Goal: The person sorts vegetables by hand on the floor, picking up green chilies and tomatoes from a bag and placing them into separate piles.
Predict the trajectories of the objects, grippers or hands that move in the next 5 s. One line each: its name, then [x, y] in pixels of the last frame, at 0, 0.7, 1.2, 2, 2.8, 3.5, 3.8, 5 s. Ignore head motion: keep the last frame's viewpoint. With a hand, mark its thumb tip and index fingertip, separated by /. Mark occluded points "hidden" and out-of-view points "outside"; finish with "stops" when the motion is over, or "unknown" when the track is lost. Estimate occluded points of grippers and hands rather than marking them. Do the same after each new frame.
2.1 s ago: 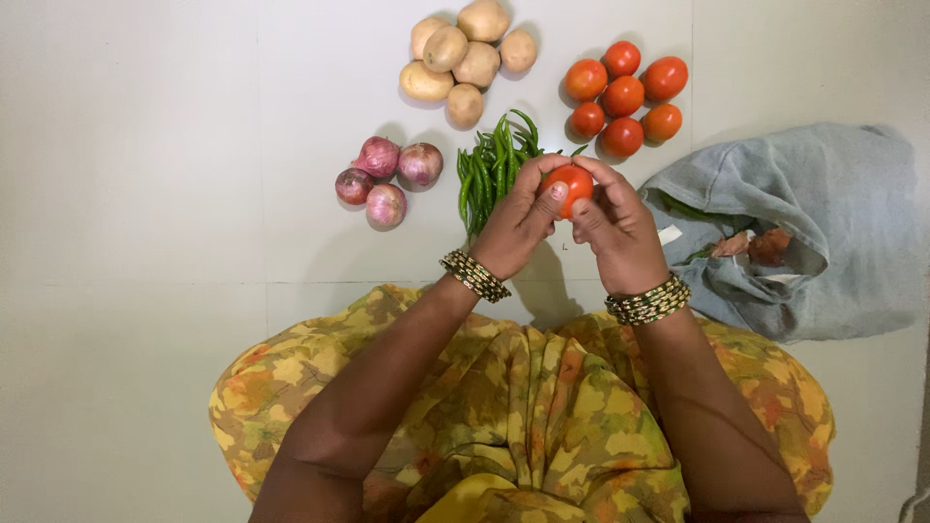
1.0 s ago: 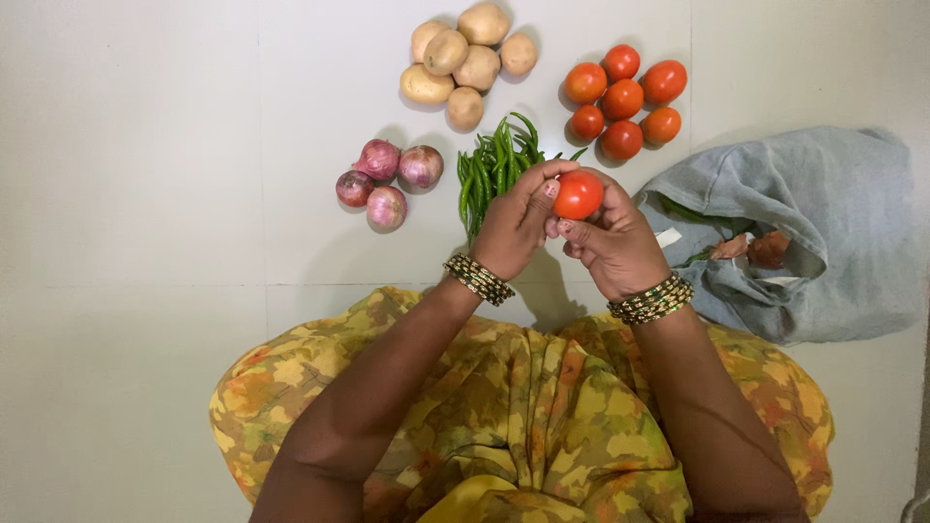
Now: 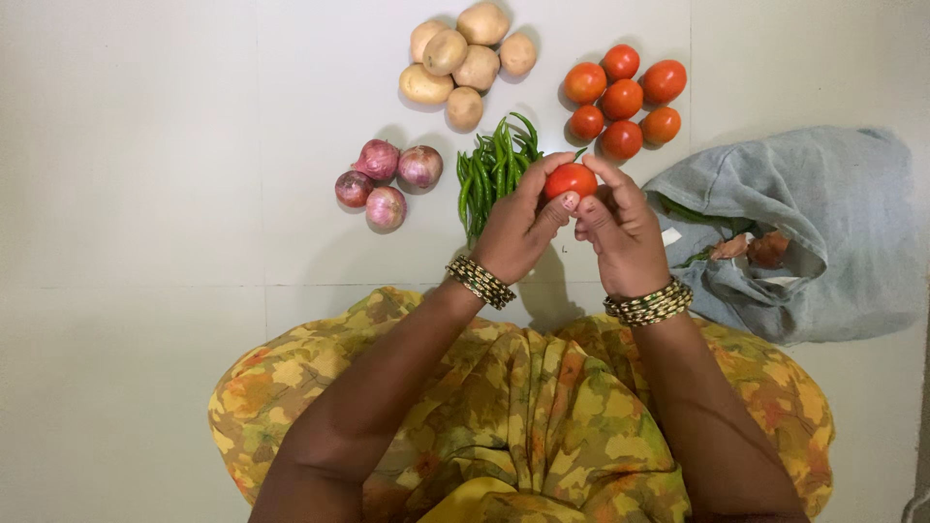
red-orange tomato: [571, 185] [586, 200] [580, 191] [588, 199] [571, 185] [577, 188] [573, 188] [566, 195]
left hand: [572, 197]/[566, 156] [584, 226]/[596, 175] [568, 199]/[580, 158] [582, 223]/[590, 172] [567, 195]/[570, 157] [571, 209]/[575, 163] [566, 198]/[569, 157] [557, 198]/[566, 168]
right hand: [585, 200]/[586, 164] [631, 176]/[594, 195] [584, 205]/[581, 171] [634, 175]/[586, 191] [569, 213]/[581, 161] [588, 199]/[582, 167] [580, 205]/[584, 165] [559, 220]/[572, 169]

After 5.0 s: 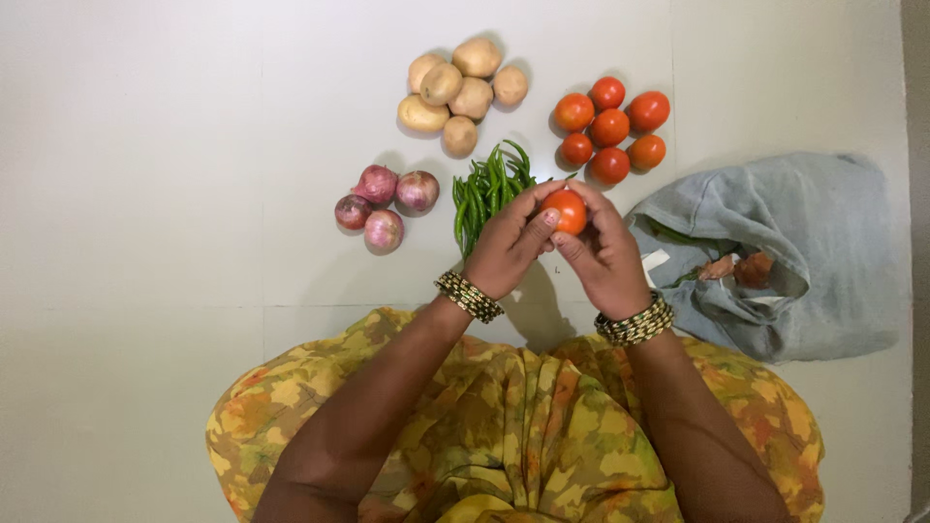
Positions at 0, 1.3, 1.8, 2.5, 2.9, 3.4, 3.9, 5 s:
left hand: [555, 214]/[563, 186] [563, 223]/[564, 186] [557, 220]/[558, 182] [563, 229]/[567, 195] [552, 213]/[559, 187] [557, 226]/[561, 188] [562, 233]/[569, 188] [564, 234]/[566, 192]
right hand: [557, 236]/[570, 187] [578, 218]/[564, 195] [569, 224]/[568, 184] [589, 209]/[565, 197] [553, 235]/[563, 187] [575, 215]/[562, 191] [597, 204]/[561, 202] [607, 198]/[564, 208]

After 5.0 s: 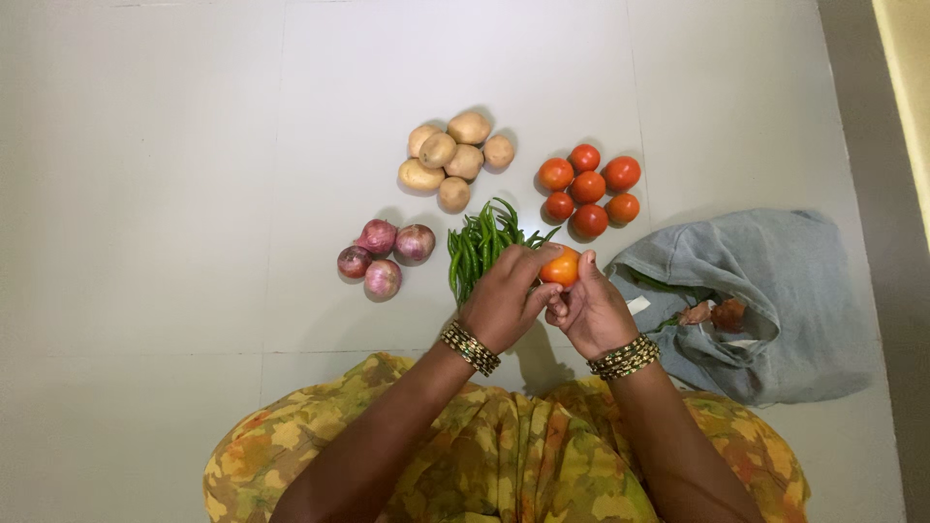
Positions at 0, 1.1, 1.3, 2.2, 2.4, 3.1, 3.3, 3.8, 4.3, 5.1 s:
red-orange tomato: [559, 266] [554, 264] [556, 269] [558, 270] [561, 286] [597, 489] [596, 486] [587, 306] [556, 244] [561, 260]
left hand: [554, 288]/[554, 247] [555, 286]/[554, 245] [557, 294]/[552, 246] [557, 286]/[553, 251] [560, 312]/[552, 270] outside/[597, 467] outside/[596, 467] [601, 352]/[597, 292] [544, 234]/[550, 229] [565, 276]/[568, 240]
right hand: [594, 252]/[554, 260] [590, 254]/[555, 250] [589, 255]/[554, 254] [569, 275]/[555, 253] [577, 288]/[558, 267] [631, 477]/[589, 421] [633, 480]/[594, 421] [624, 277]/[582, 258] [550, 268]/[567, 220] [586, 239]/[557, 261]

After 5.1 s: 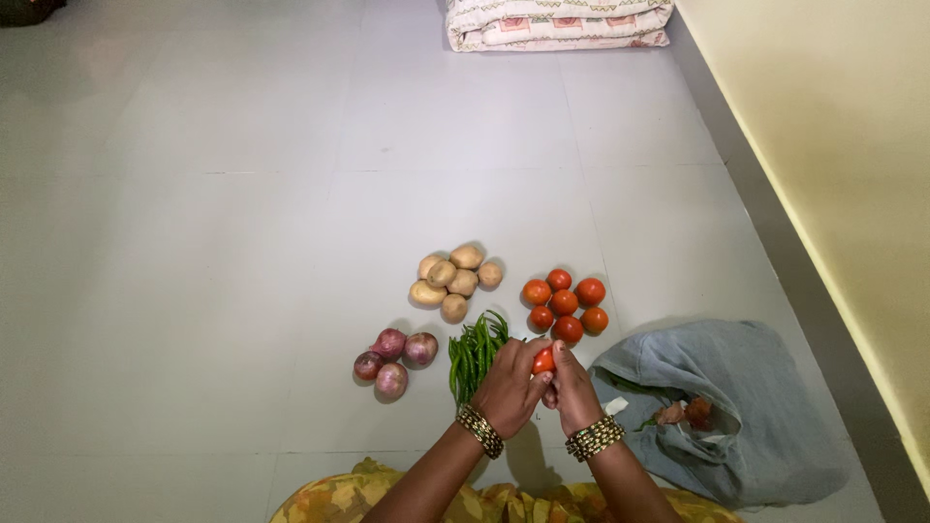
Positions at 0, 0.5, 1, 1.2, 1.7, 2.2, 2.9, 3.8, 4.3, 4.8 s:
red-orange tomato: [543, 362] [533, 353] [528, 349] [536, 352] [533, 351] [528, 355] [538, 354] [529, 355] stops
left hand: [546, 374]/[547, 344] [530, 353]/[531, 342] [521, 346]/[523, 338] [538, 360]/[540, 338] [536, 357]/[531, 336] [515, 342]/[523, 344] [543, 365]/[537, 339] [517, 342]/[522, 345] [538, 361]/[535, 334] [517, 339]/[527, 335]
right hand: [563, 344]/[541, 364] [540, 354]/[536, 337] [532, 356]/[532, 329] [552, 343]/[532, 354] [549, 348]/[528, 347] [525, 361]/[526, 334] [557, 348]/[532, 363] [530, 359]/[528, 334] [551, 346]/[529, 347] [541, 352]/[532, 332]

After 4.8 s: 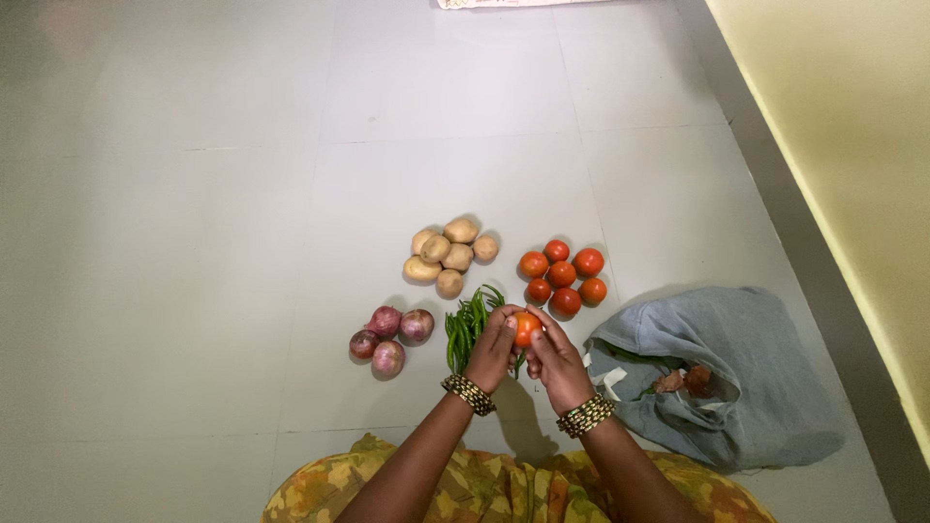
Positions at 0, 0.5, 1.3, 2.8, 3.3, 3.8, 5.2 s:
left hand: [513, 319]/[523, 314] [537, 346]/[536, 317] [515, 322]/[519, 317] [511, 317]/[514, 323] [527, 331]/[527, 312] [542, 345]/[537, 318] [542, 347]/[538, 318]
right hand: [537, 331]/[528, 311] [566, 318]/[541, 335] [523, 338]/[526, 310] [515, 347]/[523, 310] [542, 327]/[526, 329] [555, 319]/[534, 337] [564, 316]/[540, 336]

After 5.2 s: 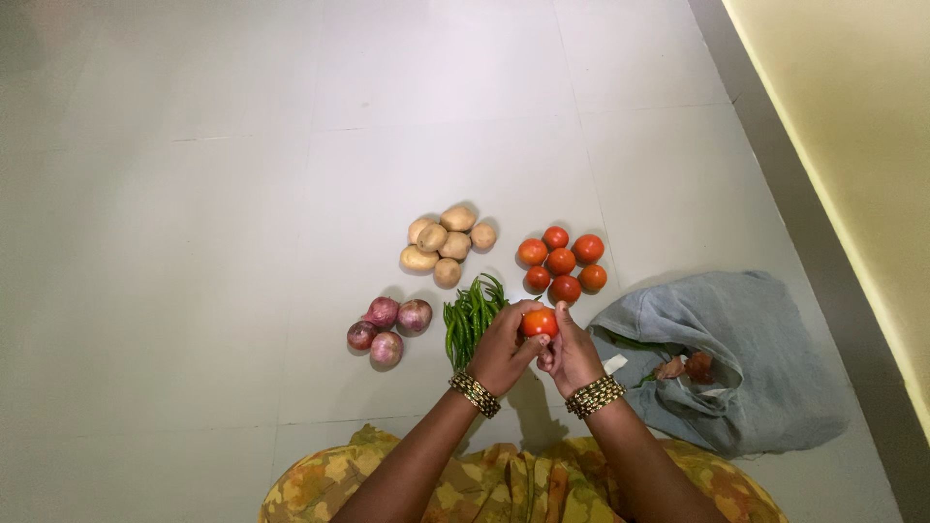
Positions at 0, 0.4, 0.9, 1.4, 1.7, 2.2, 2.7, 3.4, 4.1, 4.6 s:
left hand: [544, 336]/[540, 306] [515, 309]/[520, 307] [522, 315]/[524, 301] [544, 340]/[541, 309] [530, 322]/[529, 305] [516, 313]/[523, 301] [544, 344]/[546, 313] [515, 308]/[523, 307] [536, 336]/[532, 302] [526, 318]/[533, 299]
right hand: [566, 304]/[543, 324] [521, 331]/[525, 301] [542, 316]/[528, 300] [562, 306]/[546, 321] [548, 312]/[531, 313] [525, 327]/[524, 303] [566, 305]/[536, 328] [518, 337]/[525, 297] [560, 305]/[539, 321] [538, 316]/[527, 301]

